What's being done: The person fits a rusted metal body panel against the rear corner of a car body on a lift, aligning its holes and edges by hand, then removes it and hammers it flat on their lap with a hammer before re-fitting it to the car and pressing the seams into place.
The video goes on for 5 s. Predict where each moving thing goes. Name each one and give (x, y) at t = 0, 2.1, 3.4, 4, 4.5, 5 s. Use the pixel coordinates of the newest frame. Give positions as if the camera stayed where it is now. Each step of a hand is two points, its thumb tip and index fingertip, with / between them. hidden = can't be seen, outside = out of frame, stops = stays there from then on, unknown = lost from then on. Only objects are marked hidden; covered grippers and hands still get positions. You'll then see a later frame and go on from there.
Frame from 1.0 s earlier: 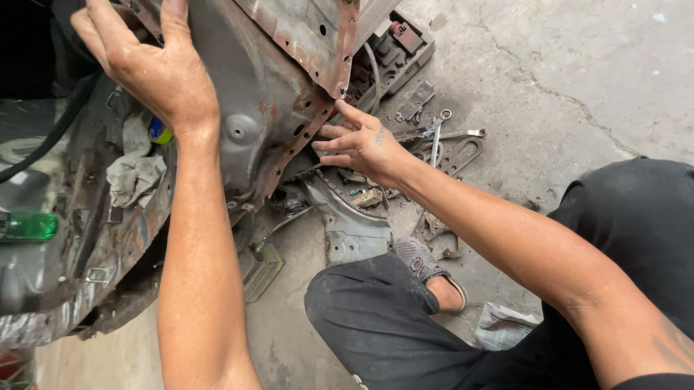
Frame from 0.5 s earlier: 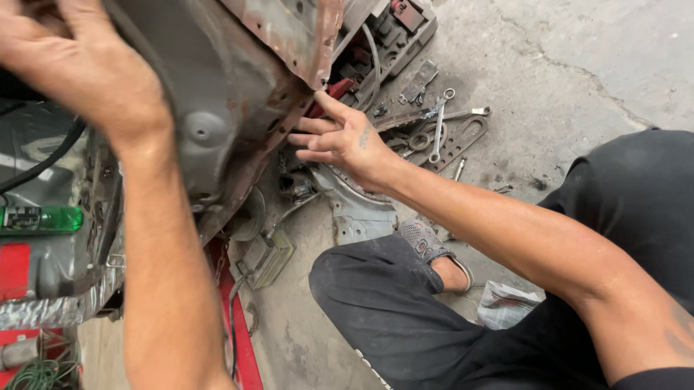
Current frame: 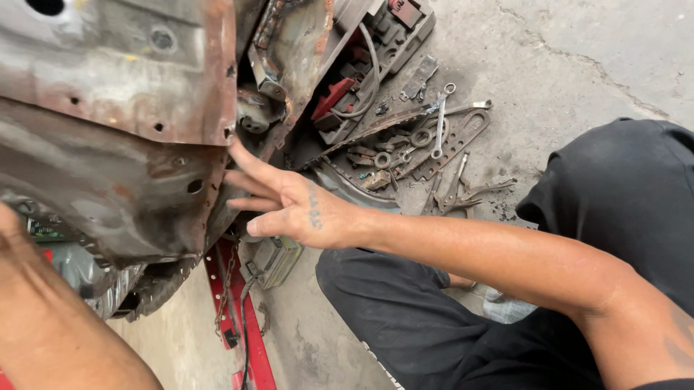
rusted grey metal body panel: (136, 152) (243, 75) (252, 63) (250, 82) stops
right hand: (259, 228)/(237, 139) (305, 127)/(310, 80) (313, 123)/(316, 81) (335, 111)/(298, 69) (333, 111)/(296, 69) (332, 102)/(300, 66)

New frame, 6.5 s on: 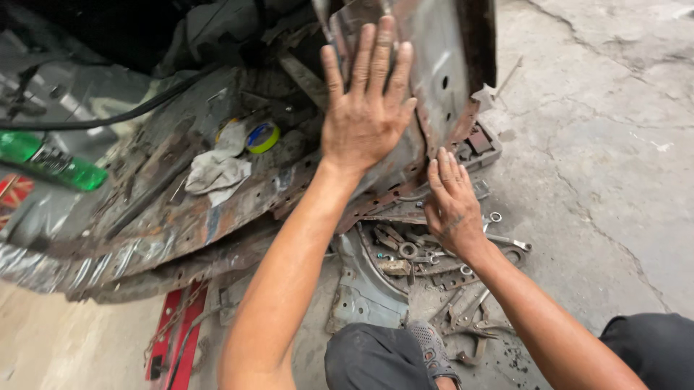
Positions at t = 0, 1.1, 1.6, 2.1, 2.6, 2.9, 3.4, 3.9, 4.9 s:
rusted grey metal body panel: (418, 108) (421, 120) (418, 131) (416, 140) (413, 140) (411, 127) (424, 155) (543, 220) (605, 321)
left hand: (412, 99)/(405, 44) (415, 95)/(414, 66) (402, 99)/(409, 72) (401, 98)/(407, 82) (396, 91)/(405, 81) (397, 87)/(364, 56) (382, 78)/(375, 90) (434, 124)/(434, 102) (501, 264)/(505, 250)
right hand: (433, 201)/(433, 161) (443, 204)/(432, 166) (446, 205)/(435, 164) (472, 205)/(466, 165) (445, 185)/(459, 154) (447, 185)/(458, 158) (494, 189)/(486, 167) outside/(672, 208) outside

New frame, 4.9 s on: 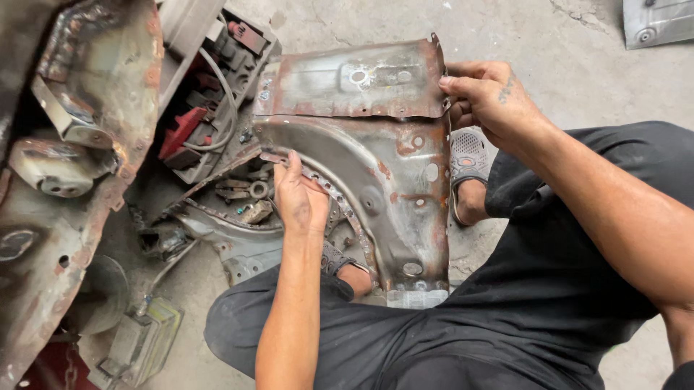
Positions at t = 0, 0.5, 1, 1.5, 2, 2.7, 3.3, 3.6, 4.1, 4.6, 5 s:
rusted grey metal body panel: (380, 149) (361, 153) (361, 158) (370, 181) (367, 184) (329, 199) (400, 145) (410, 152) (412, 155) (409, 150) (416, 153)
left hand: (291, 154)/(291, 138) (275, 161)/(278, 149) (271, 166)/(277, 153) (274, 169)/(284, 161) (276, 175)/(286, 166) (292, 168)/(315, 164) (342, 168)/(342, 167) (337, 180)/(338, 177) (331, 187)/(336, 184) (327, 187)/(330, 185) (380, 193)/(366, 182)
right hand: (445, 80)/(431, 70) (420, 95)/(408, 86) (412, 109)/(411, 84) (406, 117)/(394, 115) (414, 129)/(389, 98) (390, 166)/(369, 144) (416, 117)/(417, 124) (438, 112)/(431, 118) (436, 114)/(427, 116) (435, 110)/(424, 107) (426, 126)/(422, 113)

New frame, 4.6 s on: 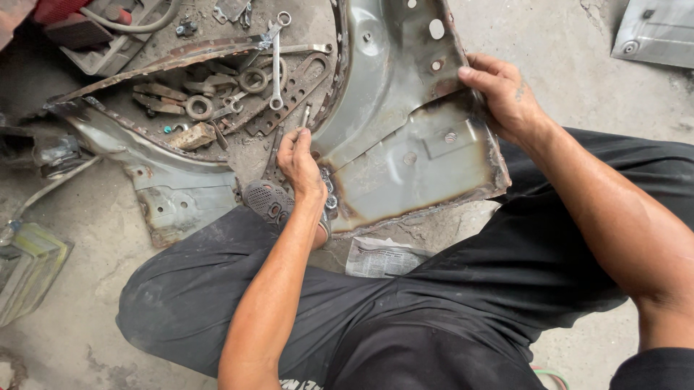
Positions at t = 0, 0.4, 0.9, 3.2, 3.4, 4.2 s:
rusted grey metal body panel: (403, 108) (404, 112) (368, 86) (349, 121) stops
small rectangular steel block: hidden hidden hidden (276, 163) (287, 162) (317, 159)
left hand: (304, 129)/(308, 128) (360, 149)/(344, 133) (394, 172)/(392, 164) (266, 153)/(274, 140) (326, 152)/(324, 151) (322, 145)/(317, 131)
right hand: (464, 71)/(448, 64) (441, 86)/(438, 70) (369, 82)/(378, 53) unknown

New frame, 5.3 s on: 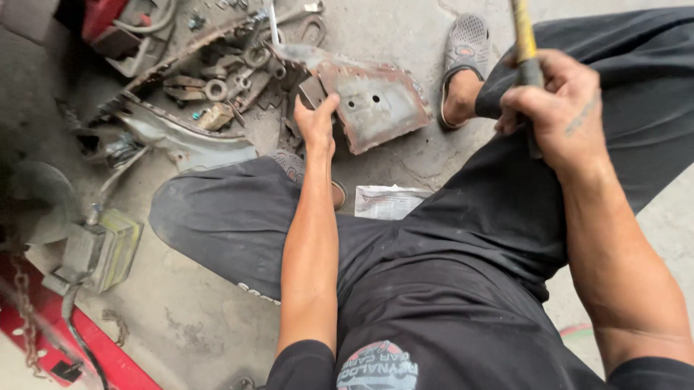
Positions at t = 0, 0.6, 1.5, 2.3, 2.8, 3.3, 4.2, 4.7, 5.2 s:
rusted grey metal body panel: (358, 92) (380, 99) (376, 92) (410, 65) (478, 65) (449, 57) (372, 102) (361, 106) (354, 108)
small rectangular steel block: (312, 92) (343, 103) hidden hidden (416, 87) (439, 79) (371, 89) (337, 95) (332, 95)
yellow-handled hammer: (525, 38) (508, 65) (464, 65) (415, 63) (494, 40) (452, 44) (342, 92) (398, 94) (438, 58)
left hand: (336, 89)/(317, 68) (361, 106)/(339, 85) (343, 97)/(361, 90) (392, 67)/(405, 58) (407, 69)/(418, 59) (434, 76)/(429, 64) (348, 86)/(361, 82) (340, 92)/(354, 88) (337, 95)/(350, 92)
right hand: (511, 92)/(505, 67) (495, 138)/(491, 107) (458, 131)/(461, 109) (392, 119)/(413, 95) (472, 90)/(478, 72) (437, 96)/(449, 81) (353, 132)/(362, 117) (386, 130)/(400, 121) (422, 99)/(428, 92)

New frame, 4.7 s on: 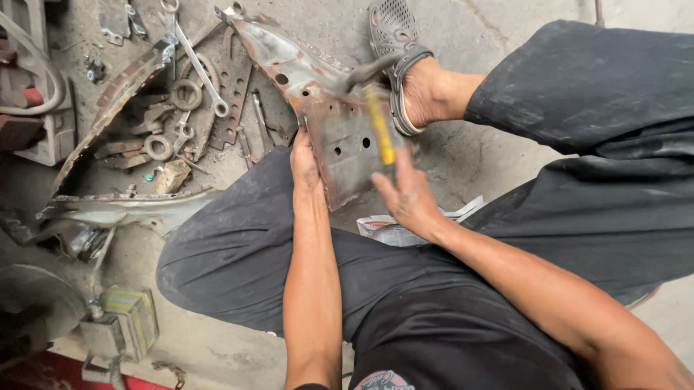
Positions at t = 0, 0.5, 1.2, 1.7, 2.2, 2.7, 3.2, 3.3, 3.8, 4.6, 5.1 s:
rusted grey metal body panel: (331, 114) (325, 117) (327, 116) (329, 122) (329, 119) (330, 133) (325, 130) (326, 129) (321, 134) (319, 143) (319, 141)
small rectangular steel block: (303, 124) (296, 127) (297, 125) (301, 132) (299, 134) (298, 136) (297, 138) (296, 140) (298, 147) (301, 159) (298, 156)
yellow-handled hammer: (378, 121) (425, 93) (408, 110) (389, 119) (375, 145) (371, 140) (378, 138) (395, 125) (379, 140) (377, 137) (467, 108)
left hand: (305, 121)/(318, 108) (302, 125)/(316, 115) (302, 114)/(321, 105) (291, 115)/(316, 98) (280, 116)/(304, 95) (305, 125)/(325, 111) (293, 124)/(315, 106) (296, 125)/(321, 111) (300, 119)/(322, 108) (297, 136)/(316, 124) (294, 144)/(308, 129)
right hand: (377, 171)/(389, 151) (418, 155)/(421, 138) (409, 166)/(409, 154) (393, 169)/(398, 162) (374, 178)/(388, 165) (377, 179)/(386, 176) (380, 175)/(390, 176) (401, 167)/(403, 172) (379, 180)/(388, 175) (390, 184)/(397, 179) (462, 184)/(452, 177)

